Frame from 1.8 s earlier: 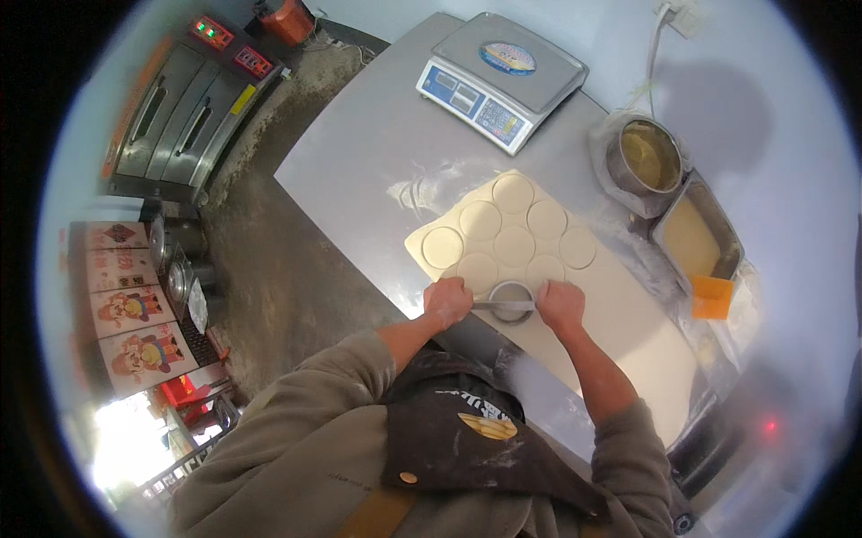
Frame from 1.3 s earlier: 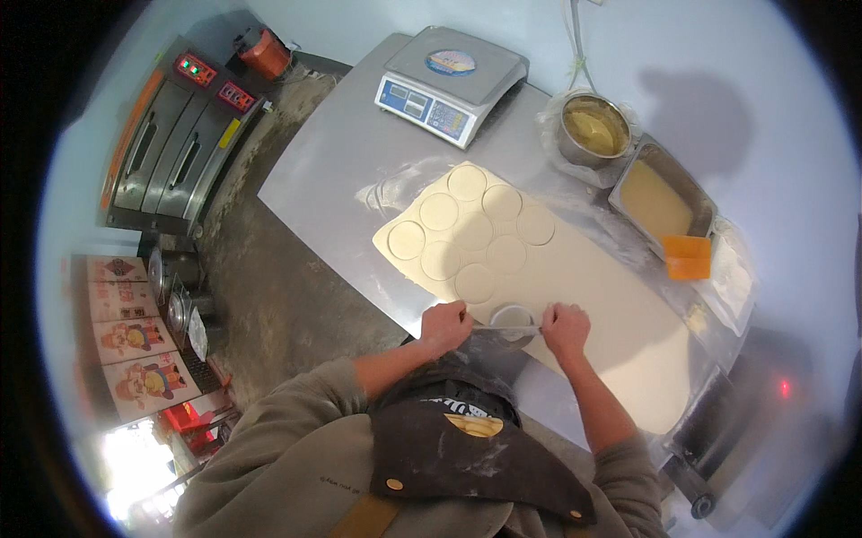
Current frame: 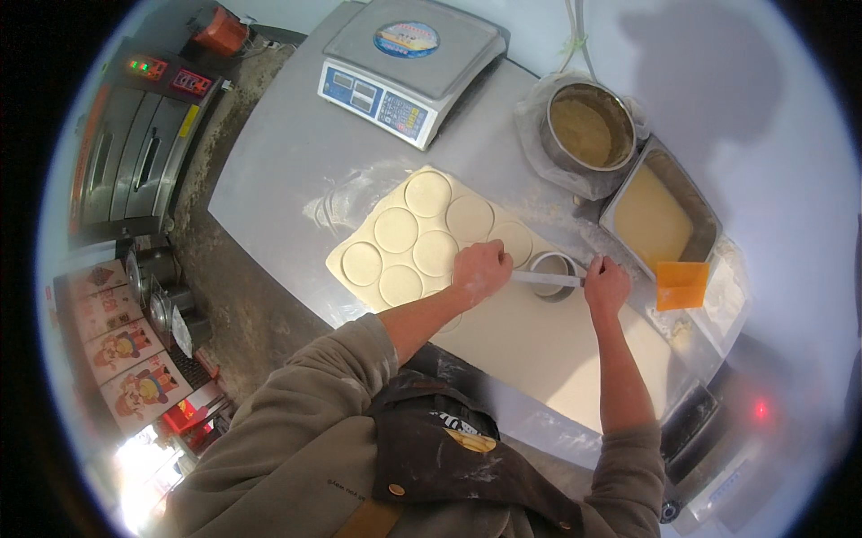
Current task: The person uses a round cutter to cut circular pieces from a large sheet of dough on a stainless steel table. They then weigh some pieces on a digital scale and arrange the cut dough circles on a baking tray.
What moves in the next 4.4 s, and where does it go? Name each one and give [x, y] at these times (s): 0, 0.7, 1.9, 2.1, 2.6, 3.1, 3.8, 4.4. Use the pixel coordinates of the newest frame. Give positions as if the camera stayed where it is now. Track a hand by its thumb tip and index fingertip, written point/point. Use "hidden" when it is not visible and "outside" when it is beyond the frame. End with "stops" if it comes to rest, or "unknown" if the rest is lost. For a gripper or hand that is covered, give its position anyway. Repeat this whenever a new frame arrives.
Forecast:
round metal dough cutter with handle bar: [551, 277] [549, 276] [520, 308] [520, 305] [519, 304] [515, 304] [481, 345] [481, 338]
left hand: [506, 255]/[498, 260] [501, 256]/[495, 262] [469, 293]/[462, 297] [468, 291]/[462, 295] [468, 285]/[461, 290] [465, 289]/[459, 293] [430, 328]/[425, 330] [430, 319]/[425, 321]
right hand: [597, 257]/[598, 271] [594, 258]/[595, 268] [567, 283]/[569, 295] [567, 281]/[569, 293] [563, 284]/[565, 295] [559, 285]/[560, 296] [525, 327]/[529, 338] [524, 320]/[529, 331]

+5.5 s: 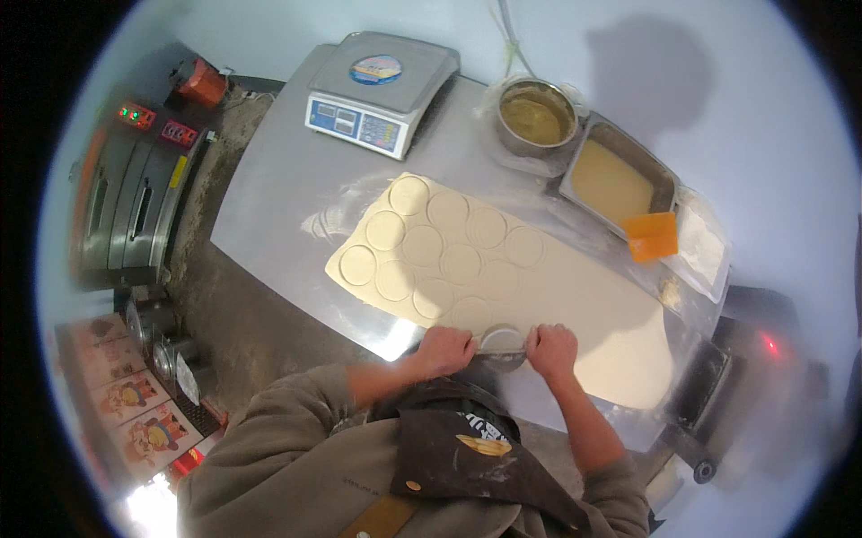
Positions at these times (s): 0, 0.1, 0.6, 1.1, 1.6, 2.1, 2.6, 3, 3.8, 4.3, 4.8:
round metal dough cutter with handle bar: [501, 348] [524, 334] [560, 272] [561, 267] [561, 268] [558, 265] [543, 316] [535, 300] [533, 304] [533, 326] [510, 337]
left hand: [473, 341]/[462, 343] [492, 321]/[479, 324] [513, 255]/[509, 262] [516, 256]/[512, 261] [518, 255]/[515, 259] [517, 254]/[512, 258] [498, 308]/[494, 311] [490, 291]/[485, 296] [491, 297]/[486, 303] [487, 321]/[483, 325] [463, 333]/[460, 335]
right hand: [534, 330]/[541, 340] [558, 314]/[563, 326] [592, 247]/[595, 260] [589, 243]/[593, 256] [591, 244]/[595, 256] [586, 245]/[590, 257] [574, 288]/[578, 297] [567, 271]/[571, 281] [563, 277]/[568, 286] [565, 297]/[569, 307] [541, 310]/[546, 317]

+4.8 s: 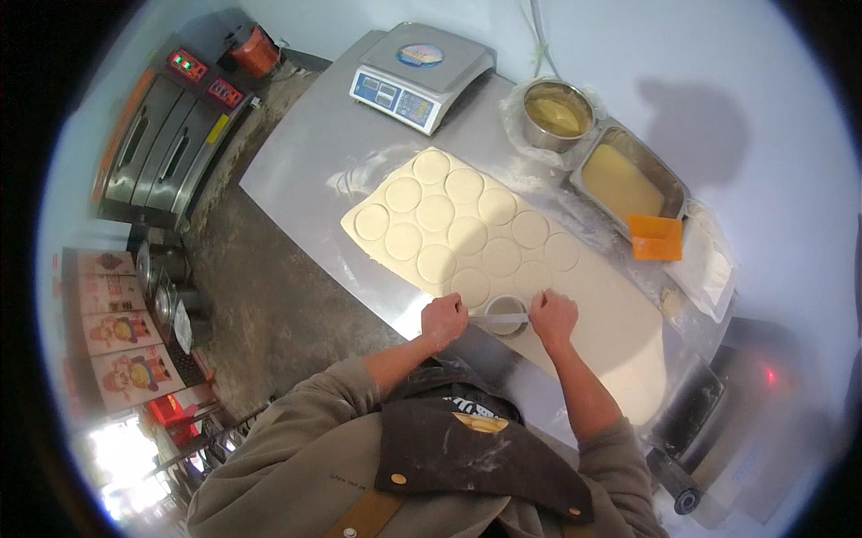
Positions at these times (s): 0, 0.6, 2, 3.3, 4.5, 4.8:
round metal dough cutter with handle bar: [505, 317] [504, 315] [588, 287] [590, 279] [591, 282] [565, 322]
left hand: [460, 305]/[457, 309] [461, 306]/[456, 310] [557, 267]/[550, 268] [561, 260]/[554, 263] [562, 267]/[554, 272] [536, 306]/[528, 309]
right hand: [539, 296]/[543, 305] [536, 293]/[541, 302] [626, 275]/[624, 285] [627, 266]/[626, 272] [630, 272]/[629, 279] [607, 303]/[606, 313]

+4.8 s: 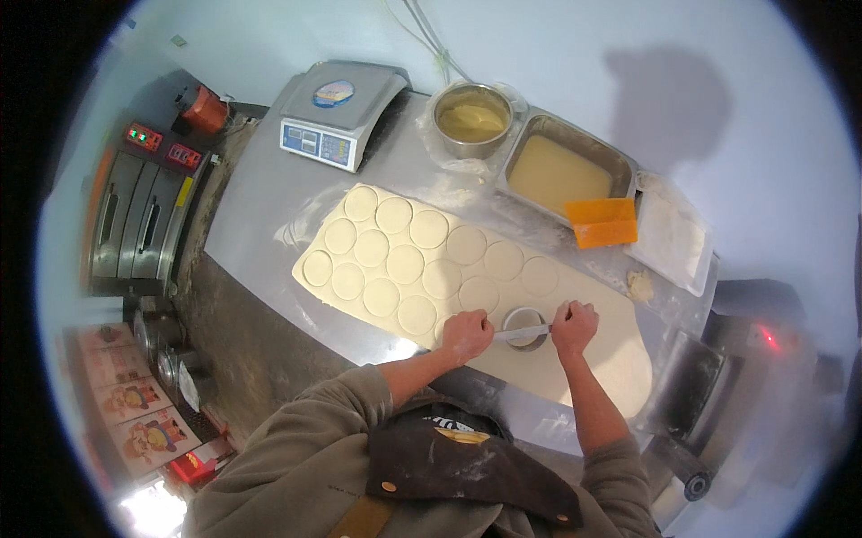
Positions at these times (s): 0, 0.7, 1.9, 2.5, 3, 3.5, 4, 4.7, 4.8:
round metal dough cutter with handle bar: [523, 331] [522, 315] [520, 315] [518, 314] [498, 355] [497, 347] [499, 346] [496, 346] [498, 359]
left hand: [488, 321]/[482, 324] [486, 304]/[481, 308] [485, 299]/[478, 304] [482, 303]/[475, 307] [460, 345]/[455, 347] [460, 339]/[454, 342] [462, 341]/[456, 344] [462, 345]/[456, 349] [463, 355]/[457, 357]
right hand: [565, 303]/[566, 314] [564, 285]/[569, 298] [563, 293]/[566, 306] [560, 294]/[563, 305] [542, 328]/[546, 337] [538, 318]/[544, 327] [539, 317]/[545, 326] [537, 320]/[543, 330] [542, 327]/[547, 339]

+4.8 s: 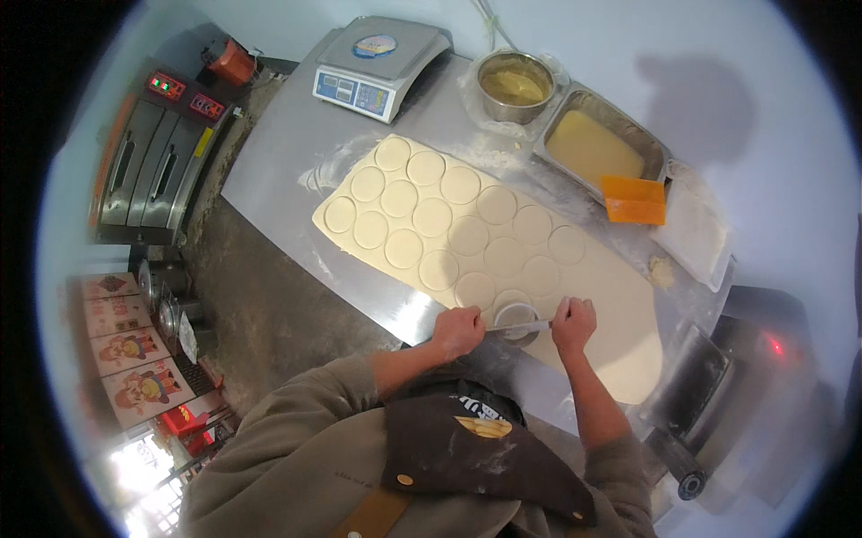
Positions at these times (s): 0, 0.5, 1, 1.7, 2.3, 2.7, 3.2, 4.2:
round metal dough cutter with handle bar: [516, 325] [580, 297] [599, 271] [598, 272] [596, 270] [572, 324] [573, 304] [572, 304]
left hand: [481, 317]/[474, 320] [549, 280]/[540, 281] [569, 254]/[561, 259] [570, 256]/[563, 261] [566, 259]/[559, 263] [540, 313]/[534, 315] [537, 291]/[531, 293] [537, 289]/[530, 294]
right hand: [563, 298]/[566, 311] [625, 285]/[624, 297] [640, 253]/[639, 263] [640, 255]/[639, 265] [641, 255]/[638, 265] [621, 297]/[619, 310] [620, 280]/[619, 292] [616, 280]/[616, 291]

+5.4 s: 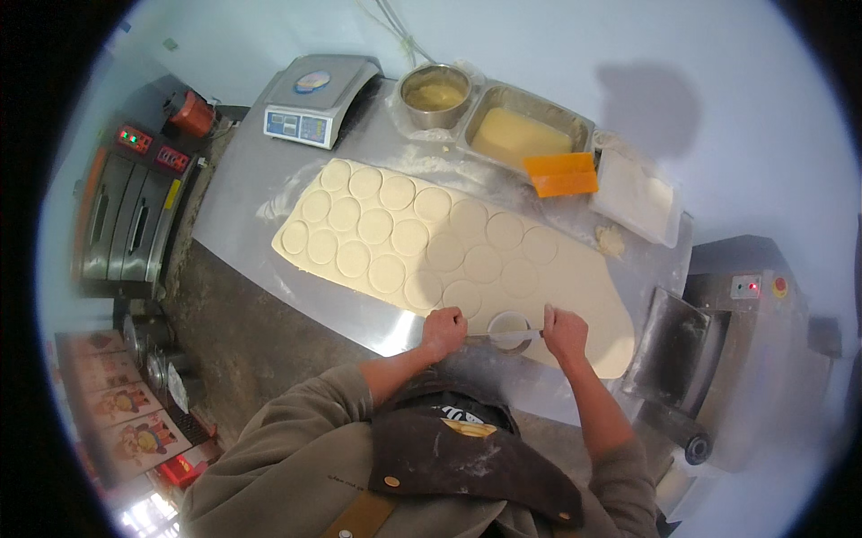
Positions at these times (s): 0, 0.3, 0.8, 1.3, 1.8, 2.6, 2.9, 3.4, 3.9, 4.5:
round metal dough cutter with handle bar: [509, 334] [503, 320] [503, 318] [503, 320] [502, 322] [495, 367] [495, 382] [505, 391] [564, 337] [579, 266]
left hand: [461, 317]/[459, 322] [454, 306]/[451, 309] [455, 306]/[453, 309] [457, 307]/[454, 311] [455, 309]/[451, 315] [452, 355]/[446, 359] [463, 367]/[452, 366] [482, 396]/[469, 387] [546, 349]/[524, 345] [552, 260]/[542, 273]
right hand: [548, 308]/[553, 323] [541, 291]/[547, 307] [540, 287]/[545, 302] [541, 288]/[546, 304] [538, 293]/[543, 309] [534, 346]/[540, 354] [535, 374]/[538, 385] [541, 388]/[545, 396] [604, 316]/[602, 328] [614, 236]/[615, 249]

